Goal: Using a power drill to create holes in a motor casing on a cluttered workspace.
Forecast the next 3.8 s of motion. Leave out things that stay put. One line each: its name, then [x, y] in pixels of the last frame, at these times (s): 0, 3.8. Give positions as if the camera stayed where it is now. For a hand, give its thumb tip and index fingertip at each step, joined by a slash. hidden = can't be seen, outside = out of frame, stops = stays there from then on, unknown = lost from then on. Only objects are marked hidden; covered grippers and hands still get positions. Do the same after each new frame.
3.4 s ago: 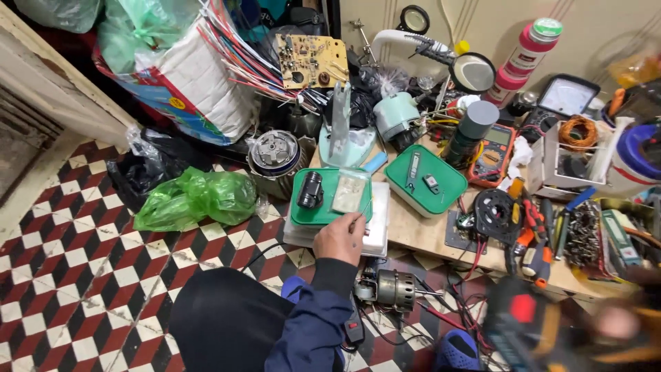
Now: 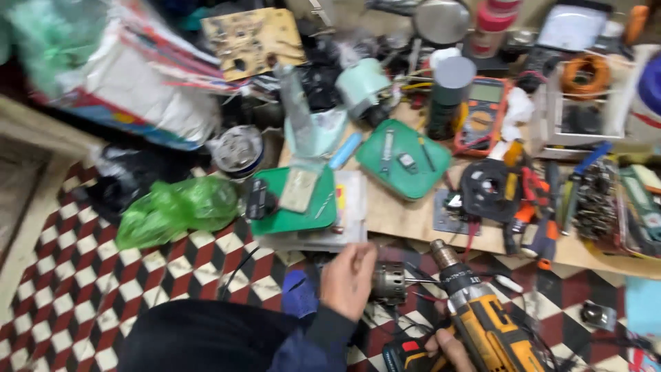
yellow and black cordless drill: [485, 325] [459, 349]
steel drill bit: [324, 204] [355, 254]
left hand: [365, 247]/[369, 244] [341, 250]/[349, 246]
right hand: [443, 336]/[440, 310] [413, 364]/[421, 319]

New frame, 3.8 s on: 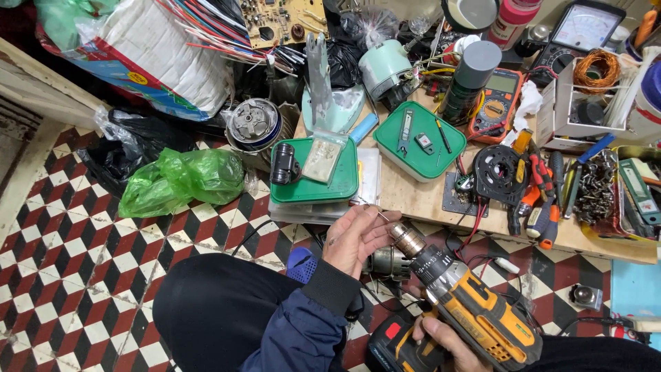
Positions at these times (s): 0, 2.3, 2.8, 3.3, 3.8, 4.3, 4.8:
yellow and black cordless drill: [477, 310] [464, 320] [461, 318] [425, 330] [416, 334] [450, 345] [631, 303]
steel drill bit: [383, 217] [393, 209] [392, 209] [388, 223] [376, 232] [405, 235] [573, 167]
left hand: [371, 212]/[377, 210] [392, 210]/[402, 212] [391, 210]/[400, 213] [433, 254]/[432, 270] [412, 259]/[410, 265] [437, 251]/[428, 273] [408, 271]/[401, 242]

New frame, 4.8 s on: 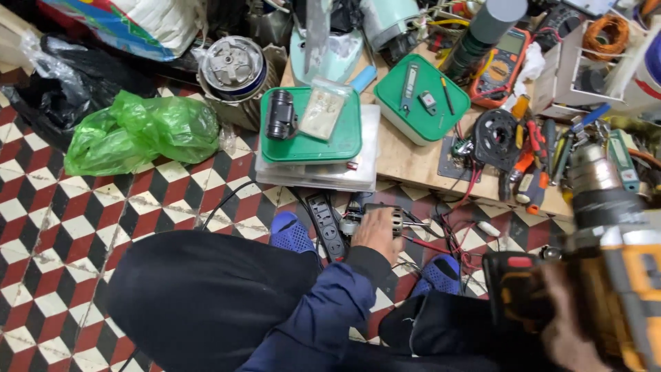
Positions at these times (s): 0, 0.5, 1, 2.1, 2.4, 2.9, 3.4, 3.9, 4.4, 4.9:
yellow and black cordless drill: [615, 269] outside hidden [531, 271] [520, 259] [509, 264] [502, 262] stops
small metal electric motor: [380, 220] [371, 212] [387, 213] [408, 216] [409, 218] stops
steel drill bit: [580, 134] [624, 119] hidden [444, 220] [436, 217] [427, 220] [425, 221] stops
left hand: [402, 237]/[396, 208] [400, 223]/[391, 214] [404, 247]/[407, 207] [424, 237]/[399, 196] [422, 241]/[401, 195] stops
right hand: [543, 269]/[530, 274] [582, 298]/[563, 292] unknown

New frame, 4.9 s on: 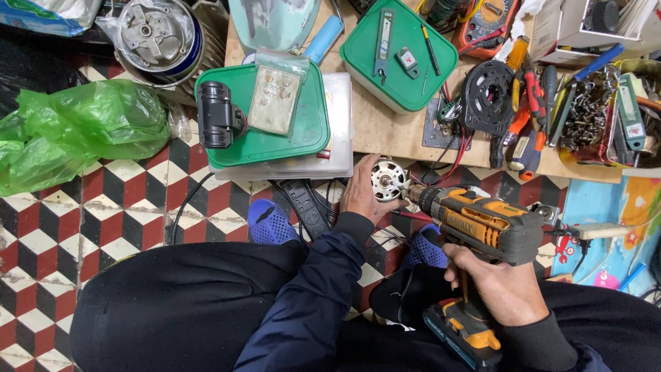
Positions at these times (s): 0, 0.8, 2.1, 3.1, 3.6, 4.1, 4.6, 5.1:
yellow and black cordless drill: [485, 229] [483, 226] [469, 198] [472, 211] [473, 211] [474, 210] [471, 209] [460, 194]
right hand: [459, 255]/[449, 248] [452, 249]/[450, 247] [455, 233]/[446, 209] [448, 243]/[445, 238] [450, 244]/[447, 234] [450, 243]/[446, 231] [450, 242]/[446, 227] [448, 230]/[438, 202]

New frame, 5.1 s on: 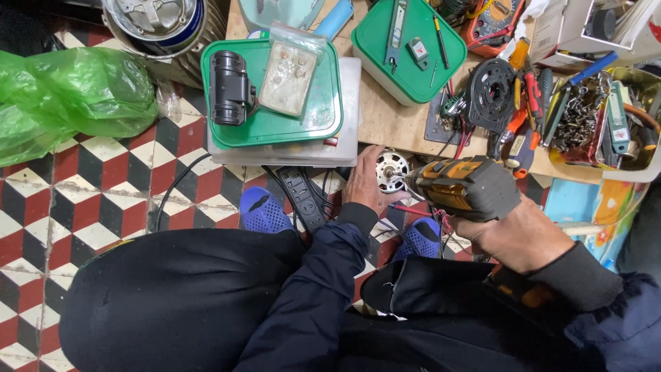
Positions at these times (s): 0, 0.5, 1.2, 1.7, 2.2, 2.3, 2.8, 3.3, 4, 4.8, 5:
yellow and black cordless drill: [468, 191] [465, 188] [466, 185] [468, 182] [472, 183] [471, 183] [470, 183] [546, 220] [537, 240] [529, 237] [527, 237]
steel drill bit: [400, 177] [398, 176] [397, 174] [396, 173] [398, 173] [397, 173] [398, 174] [436, 167] [441, 178] [435, 181] [432, 182]
right hand: [457, 226]/[445, 199] [455, 221]/[443, 205] [455, 220]/[444, 198] [457, 221]/[450, 206] [465, 222]/[456, 216] [461, 218]/[452, 206] [463, 222]/[452, 204] [511, 242]/[501, 227] [507, 257]/[498, 235] [498, 255]/[490, 233] [494, 255]/[485, 233]

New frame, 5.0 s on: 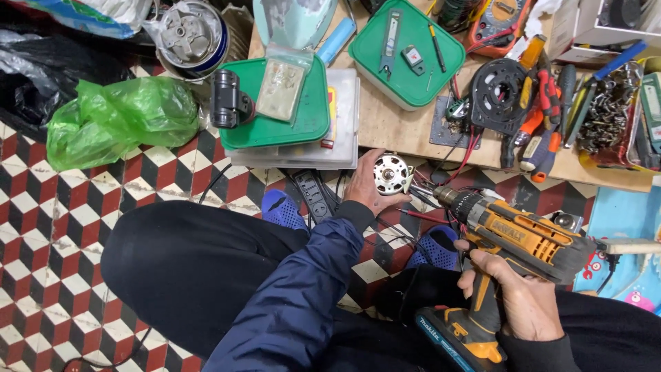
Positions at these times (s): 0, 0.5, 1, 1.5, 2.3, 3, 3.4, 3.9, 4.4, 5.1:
yellow and black cordless drill: [518, 242] [497, 232] [492, 222] [485, 220] [479, 218] [468, 212] [464, 181] [460, 169] [457, 172] [471, 179]
steel drill bit: [422, 184] [404, 185] [402, 181] [399, 181] [395, 180] [393, 181] [391, 177] [386, 173] [386, 172] [399, 175]
right hand: [482, 258]/[477, 237] [458, 251]/[454, 237] [461, 245]/[455, 241] [455, 244]/[450, 239] [446, 239]/[443, 230] [442, 239]/[440, 220] [452, 219]/[447, 206] [449, 206]/[441, 192] [448, 211]/[444, 200] [477, 230]/[462, 227]

